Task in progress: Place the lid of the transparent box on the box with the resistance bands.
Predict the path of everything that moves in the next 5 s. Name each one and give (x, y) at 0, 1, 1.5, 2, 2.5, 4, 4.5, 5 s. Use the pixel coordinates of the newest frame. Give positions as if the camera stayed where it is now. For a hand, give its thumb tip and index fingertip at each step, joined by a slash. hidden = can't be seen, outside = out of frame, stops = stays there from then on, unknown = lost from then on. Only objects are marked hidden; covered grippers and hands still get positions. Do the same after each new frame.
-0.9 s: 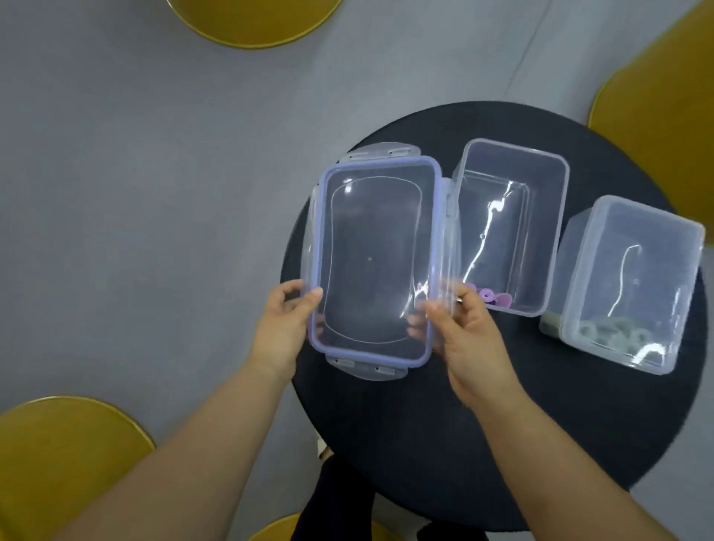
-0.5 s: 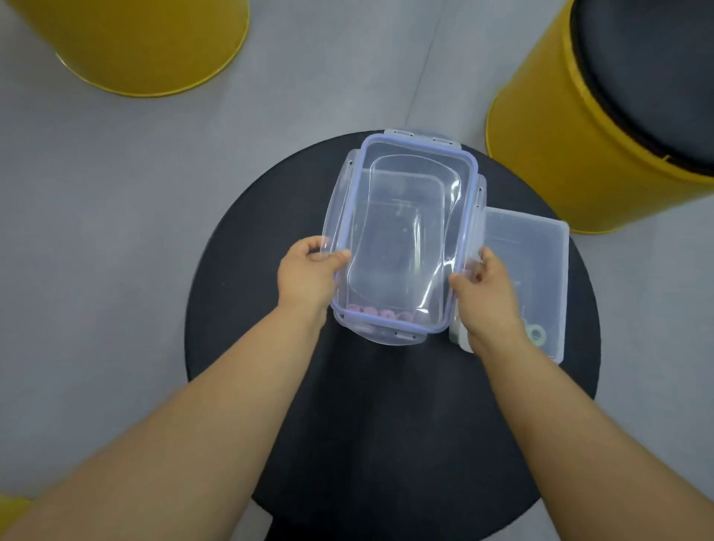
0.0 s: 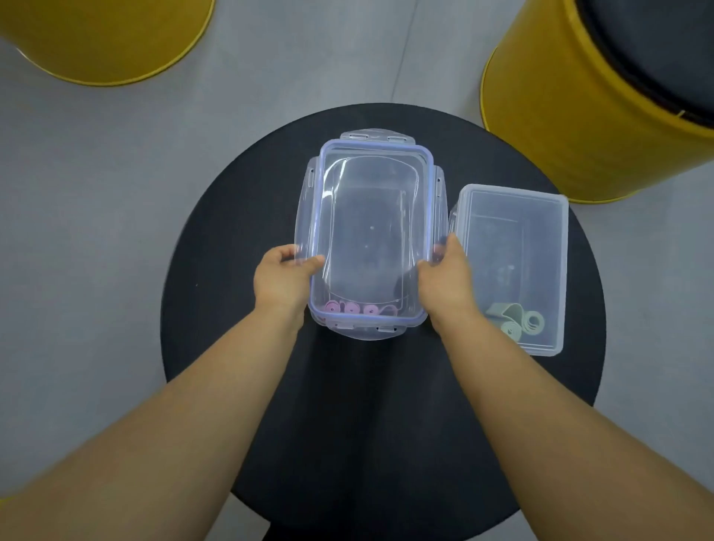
clear lid with blue rim and latches: (371, 232) (360, 233) (365, 233) (365, 237) (365, 240) stops
left hand: (322, 255)/(302, 250) (309, 257)/(284, 236) (301, 254)/(303, 237) (302, 266)/(294, 241) (304, 271)/(296, 245) (300, 249)/(312, 239) (314, 227)/(319, 221) (316, 226)/(316, 218)
right hand: (426, 262)/(436, 239) (394, 254)/(432, 225) (399, 255)/(430, 224) (401, 266)/(430, 230) (403, 271)/(432, 235) (421, 233)/(417, 238) (408, 216)/(418, 221) (352, 183)/(372, 139)

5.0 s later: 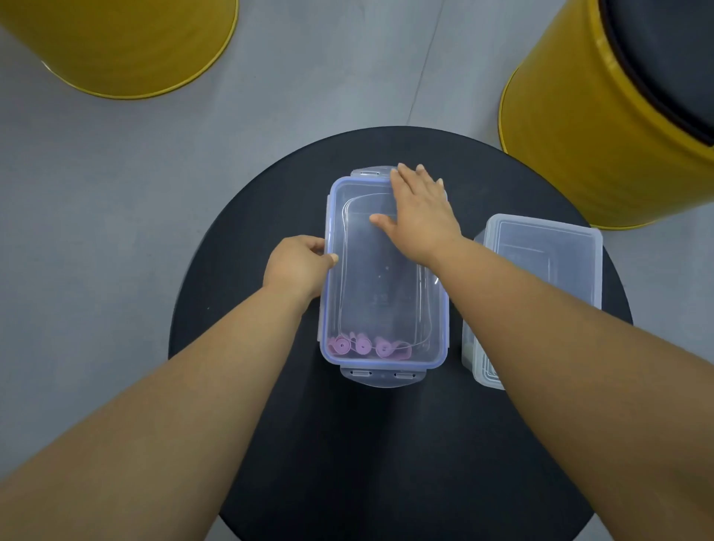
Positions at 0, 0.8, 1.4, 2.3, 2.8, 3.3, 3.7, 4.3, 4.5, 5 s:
clear lid with blue rim and latches: (385, 273) (387, 272) (386, 269) (385, 269) (382, 252) (382, 226) stops
clear box with pink resistance bands: (384, 278) (384, 278) (384, 278) (384, 278) (383, 258) (381, 233) stops
clear lidded box with green resistance bands: (541, 279) (541, 279) (541, 279) (541, 279) (541, 279) (541, 279) (533, 301) (513, 279) (502, 261) (499, 241)
left hand: (336, 253)/(336, 244) (334, 253)/(337, 246) (384, 348)/(371, 280) (386, 365)/(368, 295) (327, 294)/(328, 261) (325, 268)/(317, 243) (491, 375)/(462, 347) (476, 356)/(466, 350) (470, 337)/(464, 333) (465, 316)/(465, 314)
right hand: (375, 209)/(396, 165) (364, 200)/(386, 162) (382, 375)/(400, 308) (379, 361)/(401, 302) (413, 283)/(445, 258) (418, 269)/(437, 239) (579, 350)/(610, 327) (567, 344)/(569, 327) (560, 330)/(554, 305) (549, 311)/(546, 285)

